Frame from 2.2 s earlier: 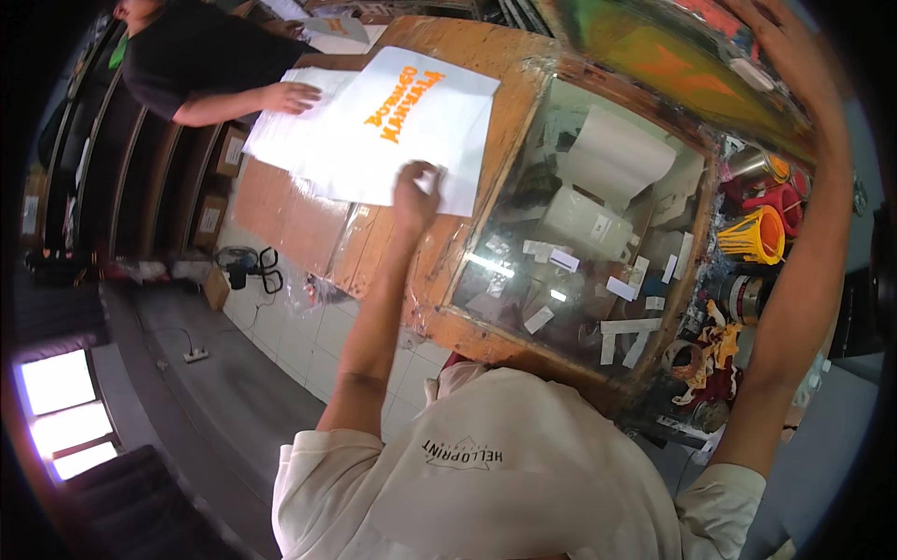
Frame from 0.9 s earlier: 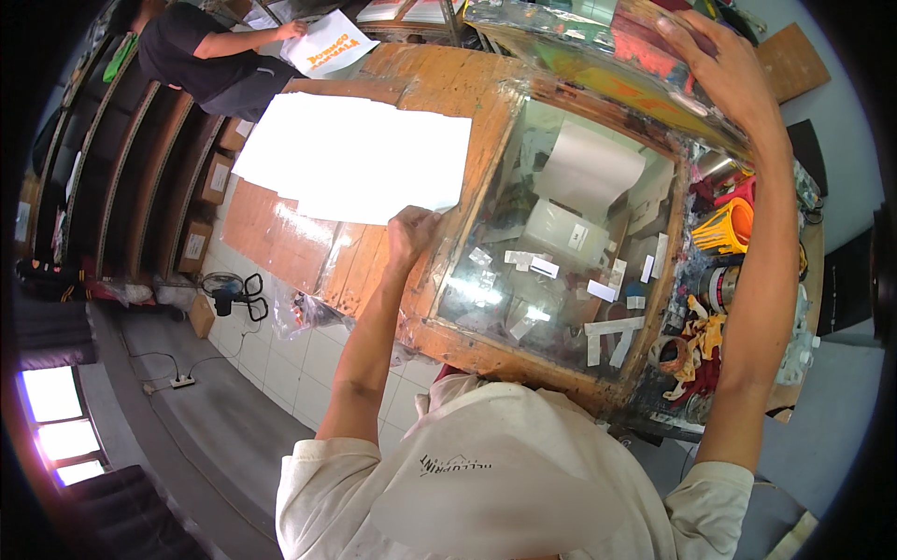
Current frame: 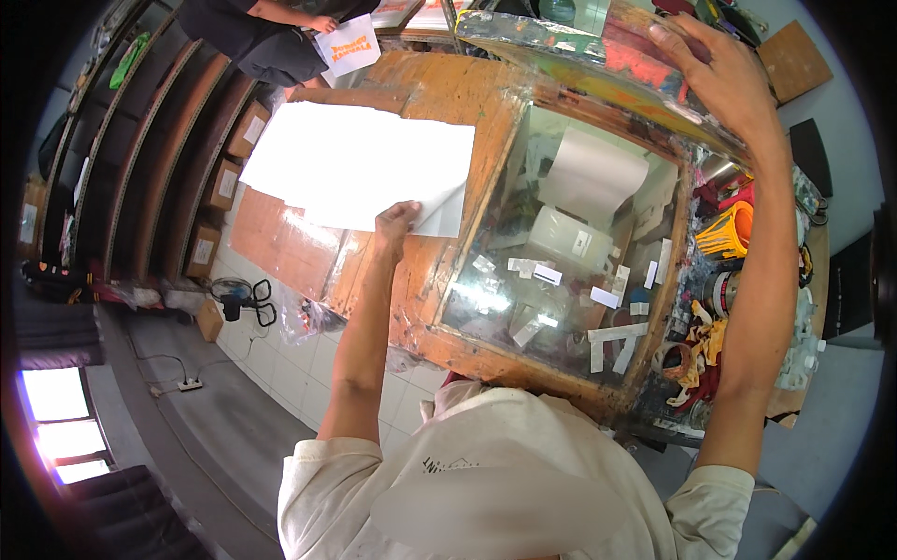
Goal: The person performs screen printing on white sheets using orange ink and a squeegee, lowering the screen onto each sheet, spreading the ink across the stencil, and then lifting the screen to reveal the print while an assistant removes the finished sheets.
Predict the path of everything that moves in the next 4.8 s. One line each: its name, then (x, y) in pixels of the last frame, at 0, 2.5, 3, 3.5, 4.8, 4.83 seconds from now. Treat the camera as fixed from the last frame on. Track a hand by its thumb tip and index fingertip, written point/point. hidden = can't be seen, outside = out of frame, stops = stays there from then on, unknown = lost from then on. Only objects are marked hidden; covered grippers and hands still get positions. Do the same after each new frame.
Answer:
screen printing frame with orange ink: (617, 77) hidden hidden (586, 68) (585, 203) (586, 203)
wooden squeegee: (648, 31) hidden hidden hidden (599, 146) (600, 146)
white sheet: (390, 171) (579, 221) (577, 220) (590, 217) hidden hidden
left hand: (418, 201)/(418, 204) (584, 320)/(589, 286) (584, 322)/(590, 287) (577, 284)/(572, 248) (515, 291)/(522, 303) (515, 291)/(522, 304)

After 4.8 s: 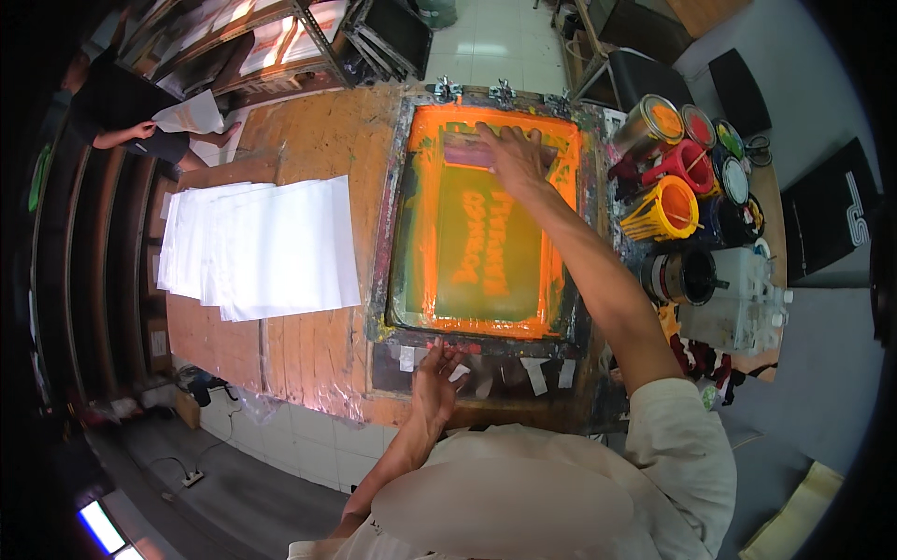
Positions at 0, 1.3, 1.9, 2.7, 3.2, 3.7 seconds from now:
screen printing frame with orange ink: (486, 224) (449, 101) (465, 102) (487, 125) (482, 128) (478, 129)
white sheet: hidden (490, 240) (252, 231) stops
white sheet: hidden (312, 274) (262, 329) (473, 257) (514, 250) (500, 255)
left hand: (434, 340)/(446, 348) (415, 242)/(400, 242) (339, 290)/(333, 285) (490, 268)/(480, 234) (513, 323)/(509, 290) (513, 336)/(510, 303)
right hand: (498, 158)/(479, 122) (472, 10)/(525, 47) outside/(534, 9) (508, 23)/(545, 39) unknown

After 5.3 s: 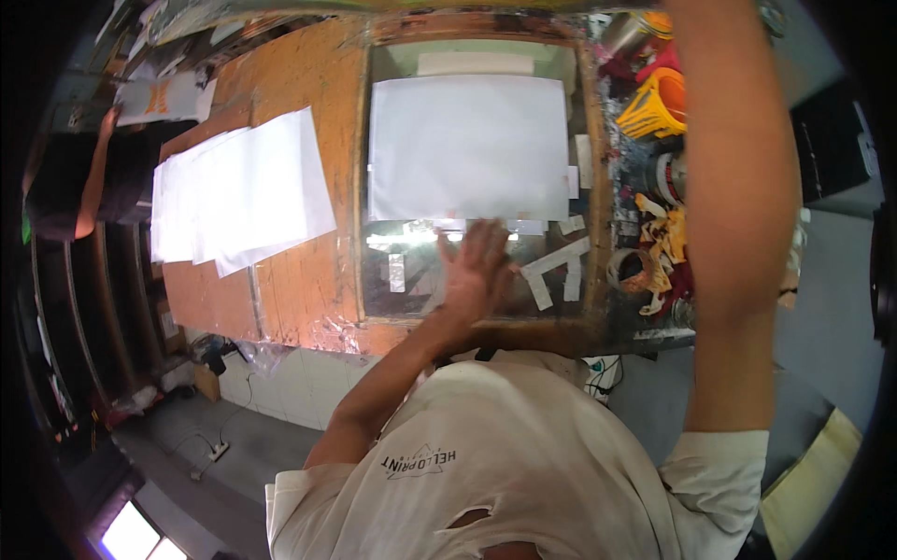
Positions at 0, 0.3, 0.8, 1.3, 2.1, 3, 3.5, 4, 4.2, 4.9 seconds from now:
screen printing frame with orange ink: hidden (469, 120) (474, 132) (469, 128) (453, 127) outside outside outside outside outside
wooden squeegee: hidden (460, 191) (476, 215) (474, 62) (473, 220) (436, 21) outside hidden hidden hidden
white sheet: (468, 148) hidden hidden hidden hidden (329, 136) (183, 74) stops
white sheet: hidden hidden hidden hidden hidden (268, 237) (271, 203) (383, 155) (399, 138) (465, 139)
left hand: (512, 263)/(505, 229) (385, 265)/(402, 221) (420, 254)/(443, 258) (420, 254)/(437, 263) (417, 250)/(423, 244) (265, 172)/(251, 178) (336, 213)/(329, 210) (495, 180)/(486, 146) (511, 178)/(504, 141) (520, 203)/(509, 166)

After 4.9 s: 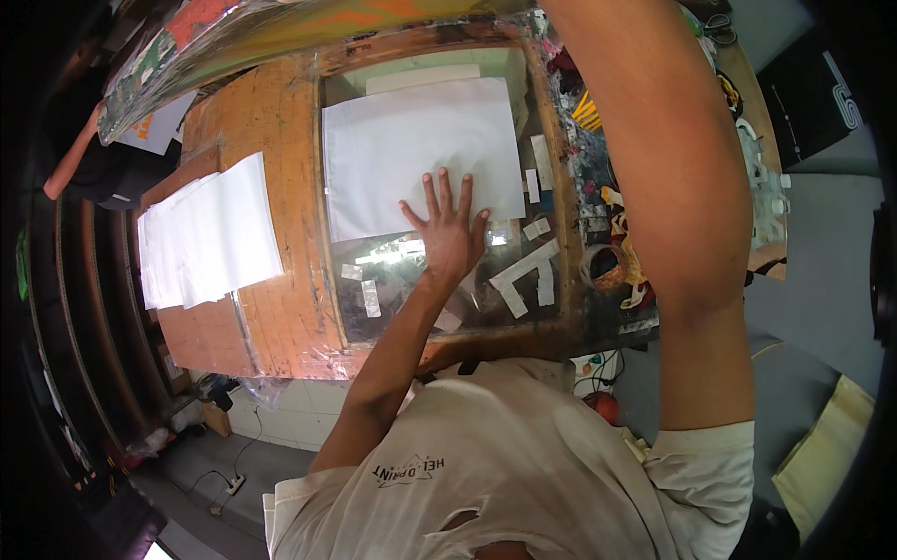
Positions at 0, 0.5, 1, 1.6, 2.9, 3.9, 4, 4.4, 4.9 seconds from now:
screen printing frame with orange ink: (329, 20) (296, 42) (312, 38) (302, 43) (425, 150) (422, 147) (421, 147) (407, 151) (343, 120)
wooden squeegee: hidden hidden hidden hidden (444, 226) (414, 42) (413, 48) (436, 219) (332, 77)
white sheet: (422, 158) (424, 167) (425, 166) (427, 167) hidden hidden hidden hidden (424, 190)
left hand: (484, 213)/(468, 178) (484, 256)/(471, 221) (487, 260)/(476, 224) (489, 261)/(477, 226) (391, 274)/(412, 275) (399, 286)/(412, 291) (397, 286)/(408, 290) (395, 277)/(401, 282) (340, 180)/(338, 175)
right hand: outside outside outside outside (450, 228)/(417, 195) (421, 47)/(389, 24) (420, 53)/(388, 30) (450, 223)/(402, 189) (301, 99)/(333, 20)

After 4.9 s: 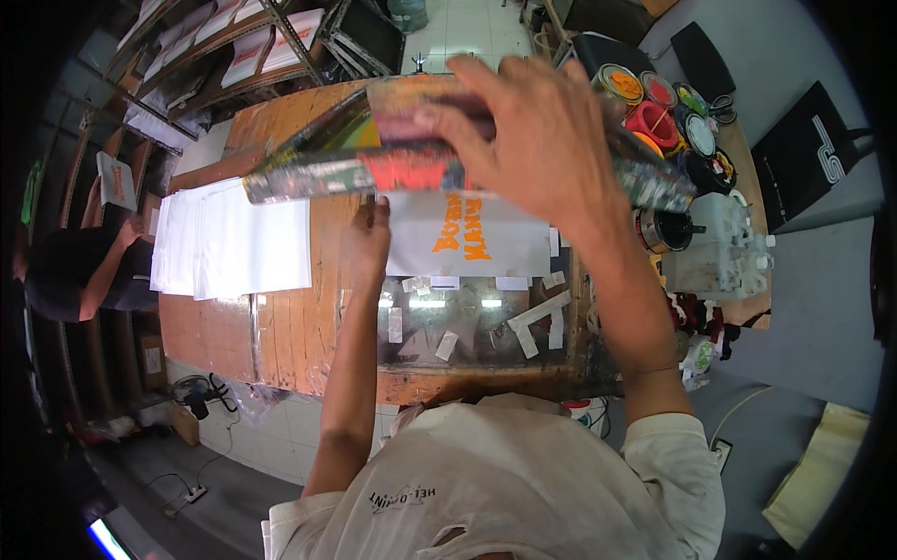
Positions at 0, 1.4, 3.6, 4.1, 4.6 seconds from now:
screen printing frame with orange ink: (455, 147) (425, 66) hidden (426, 72) hidden
wooden squeegee: (455, 112) outside hidden hidden hidden
white sheet: (465, 231) (138, 215) stops
white sheet: (259, 249) (277, 306) (484, 204) (475, 207) (466, 210)
left hand: (388, 209)/(384, 204) (408, 279)/(385, 268) (504, 305)/(495, 270) unknown
right hand: (431, 120)/(463, 69) outside unknown

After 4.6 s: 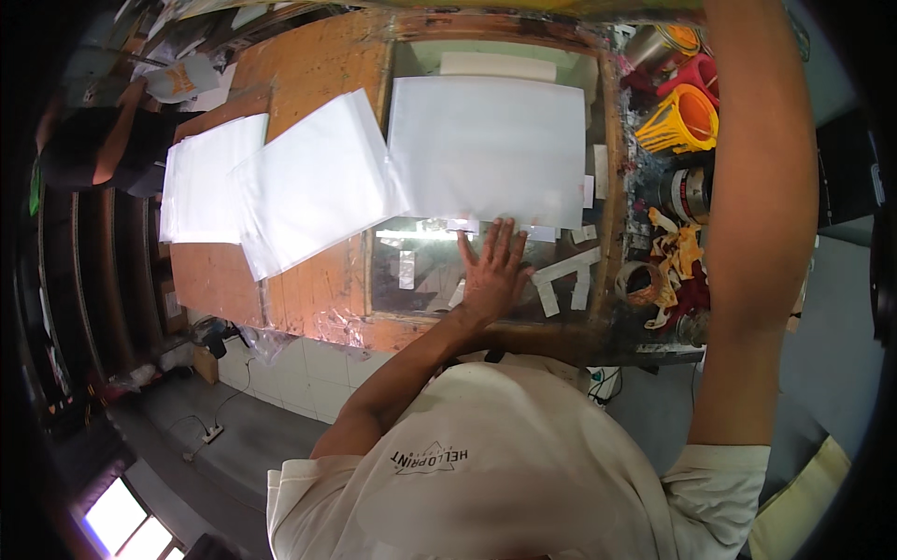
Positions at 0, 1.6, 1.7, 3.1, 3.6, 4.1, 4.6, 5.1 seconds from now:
screen printing frame with orange ink: hidden (485, 134) (485, 134) hidden outside outside outside hidden
white sheet: (488, 151) hidden hidden (380, 143) (200, 199) stops
white sheet: (322, 179) (322, 179) (322, 179) (322, 179) (328, 172) (425, 145) (479, 144) (481, 149)
left hand: (528, 267)/(522, 230) (441, 260)/(453, 267) (441, 259)/(453, 265) (289, 152)/(281, 148) (410, 199)/(397, 197) (517, 192)/(514, 187) (516, 235)/(513, 198) (521, 250)/(518, 212)

